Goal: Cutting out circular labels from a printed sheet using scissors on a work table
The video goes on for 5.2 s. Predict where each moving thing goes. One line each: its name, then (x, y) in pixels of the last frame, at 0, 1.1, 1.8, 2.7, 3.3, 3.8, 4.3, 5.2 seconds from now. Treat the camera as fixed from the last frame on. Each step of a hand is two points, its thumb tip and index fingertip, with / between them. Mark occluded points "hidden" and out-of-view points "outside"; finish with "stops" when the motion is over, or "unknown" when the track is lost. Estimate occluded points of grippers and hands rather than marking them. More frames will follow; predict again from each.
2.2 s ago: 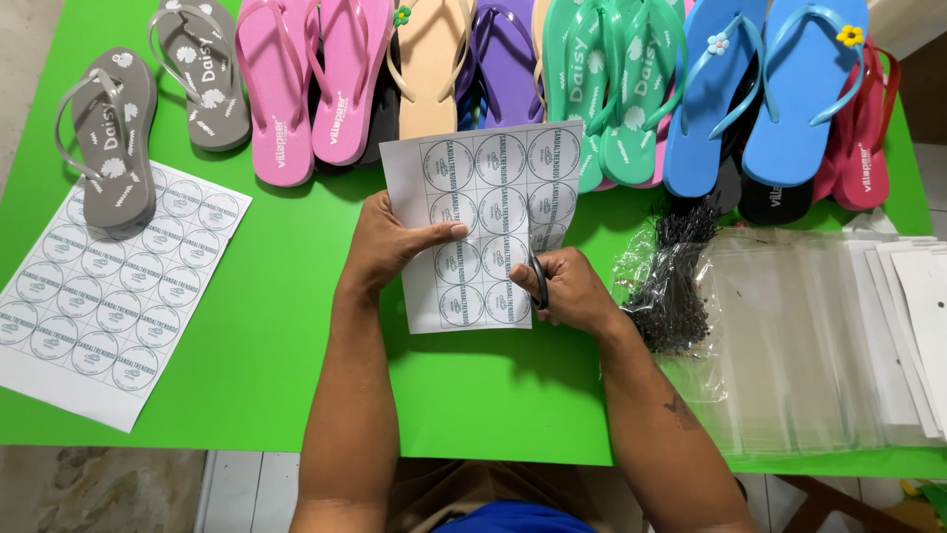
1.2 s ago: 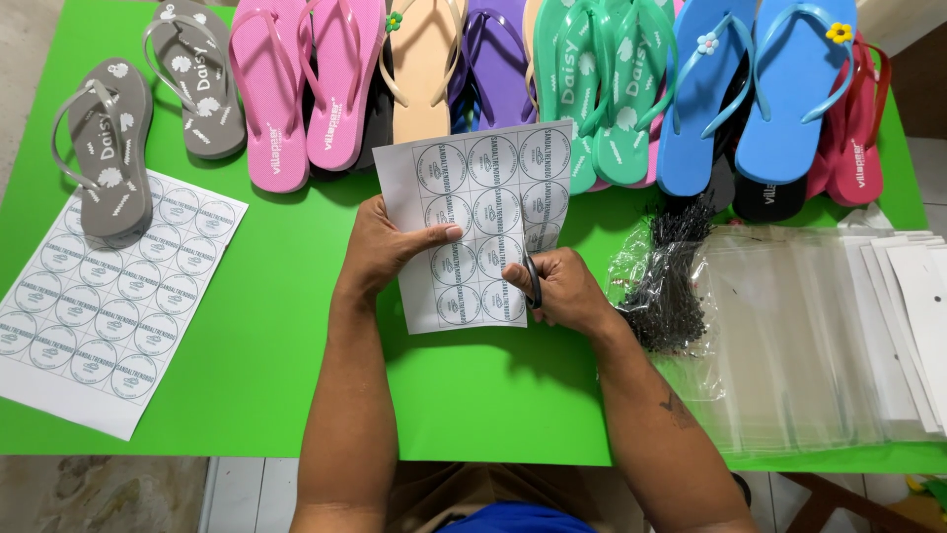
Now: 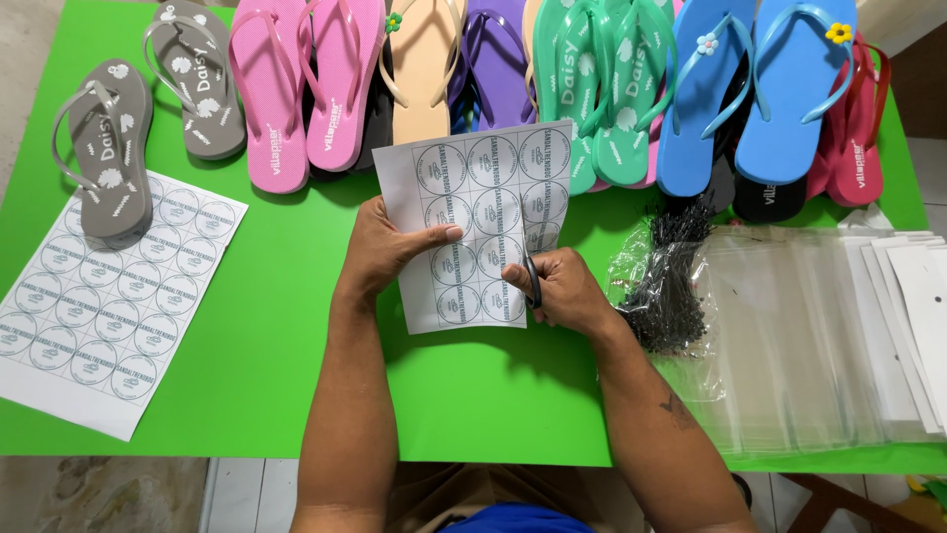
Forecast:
printed sheet of round labels: (468, 232) (473, 242) stops

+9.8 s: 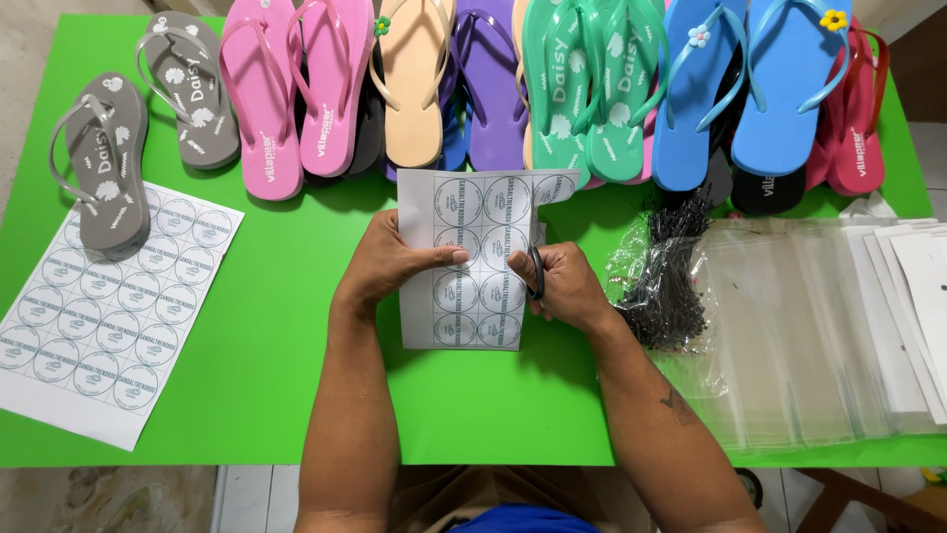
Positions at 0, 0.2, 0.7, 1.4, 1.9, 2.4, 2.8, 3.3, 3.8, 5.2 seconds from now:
printed sheet of round labels: (468, 259) (467, 259) (464, 261) (465, 272) (465, 273) (464, 273) (465, 274) (465, 275) (466, 275) (348, 202)
left hand: (480, 258)/(460, 245) (480, 258)/(458, 244) (462, 226)/(443, 238) (478, 262)/(462, 242) (477, 263)/(462, 242) (478, 264)/(462, 243) (475, 264)/(463, 243) (473, 266)/(461, 244) (471, 266)/(459, 244) (355, 174)/(304, 163)
right hand: (504, 250)/(532, 297) (505, 250)/(533, 297) (504, 252)/(531, 297) (503, 253)/(532, 295) (505, 255)/(533, 295) (503, 255)/(531, 295) (504, 256)/(533, 296) (504, 254)/(532, 294) (502, 255)/(533, 295) (501, 260)/(510, 292)

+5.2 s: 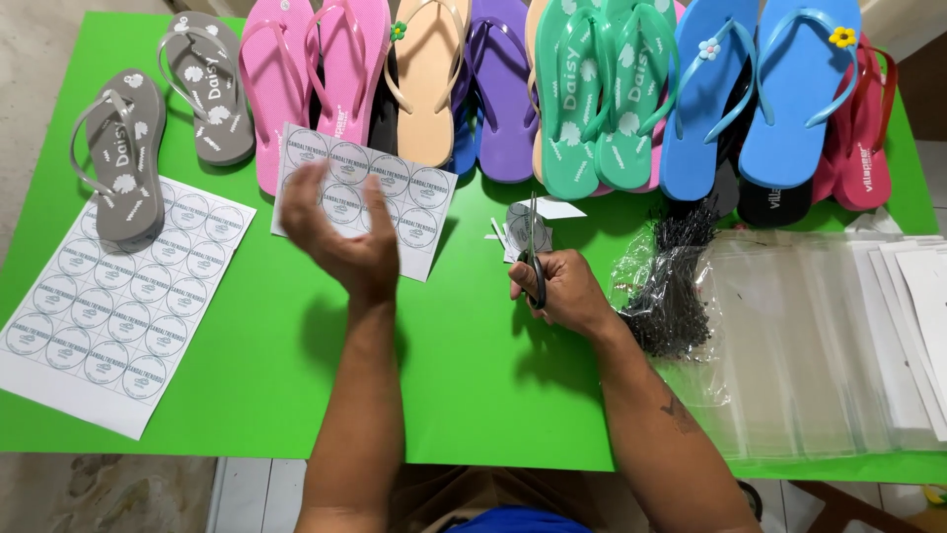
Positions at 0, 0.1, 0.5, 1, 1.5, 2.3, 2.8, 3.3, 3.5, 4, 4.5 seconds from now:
black-handled scissors: (534, 262) (534, 263) (533, 264) (608, 236) (585, 236) (598, 234) (555, 245) (584, 234) (565, 249) (561, 273) (551, 284)
strip of four round labels: (527, 230) (527, 230) (527, 235) (460, 184) (488, 195) (483, 224) (423, 212) (439, 212) (443, 211) (443, 216) (476, 230)
left hand: (369, 174)/(320, 162) (443, 199)/(443, 194) (518, 241)/(530, 212) (449, 191)/(429, 172) (438, 193)/(426, 178) (527, 222)/(519, 236) (487, 202)/(479, 205) (500, 213)/(491, 212) (505, 211)/(497, 213) (512, 220)/(505, 214) (536, 239)/(522, 226)
right hand: (509, 263)/(517, 295) (508, 262)/(516, 296) (507, 270)/(515, 298) (584, 224)/(569, 213) (544, 233)/(576, 212) (557, 219)/(585, 203) (516, 237)/(552, 224) (542, 222)/(560, 210) (525, 256)/(529, 249) (535, 280)/(536, 301) (529, 295)/(536, 318)

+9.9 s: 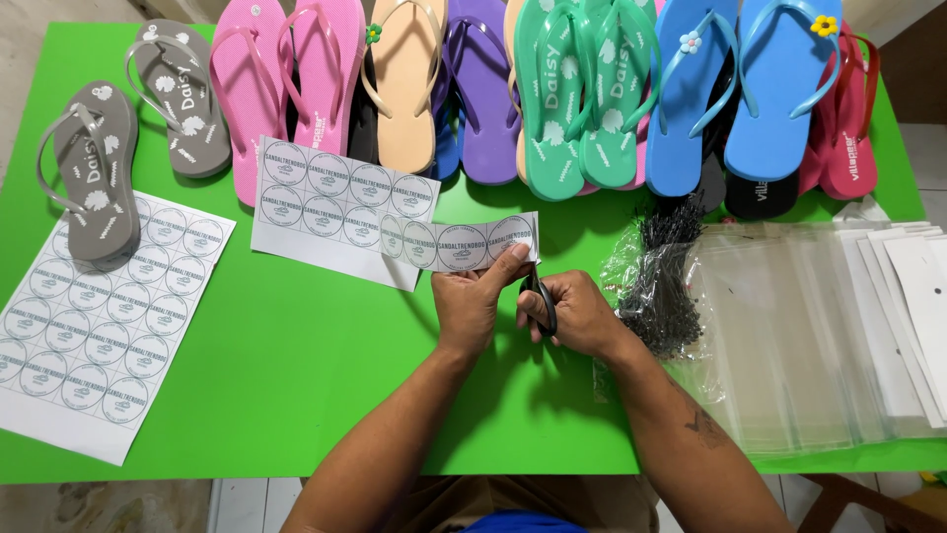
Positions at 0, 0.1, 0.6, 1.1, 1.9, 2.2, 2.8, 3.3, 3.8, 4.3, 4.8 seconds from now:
black-handled scissors: (537, 290) (537, 290) (537, 288) (537, 288) (535, 289) (536, 289) (535, 288) (536, 287) (537, 286) (539, 285) (579, 265)
right hand: (513, 292)/(524, 323) (513, 291)/(524, 324) (512, 291)/(523, 324) (511, 292)/(522, 323) (508, 292)/(521, 321) (507, 295)/(520, 324) (510, 291)/(523, 323) (509, 291)/(523, 322) (507, 291)/(522, 321) (513, 287)/(524, 318) (526, 263)/(535, 262)

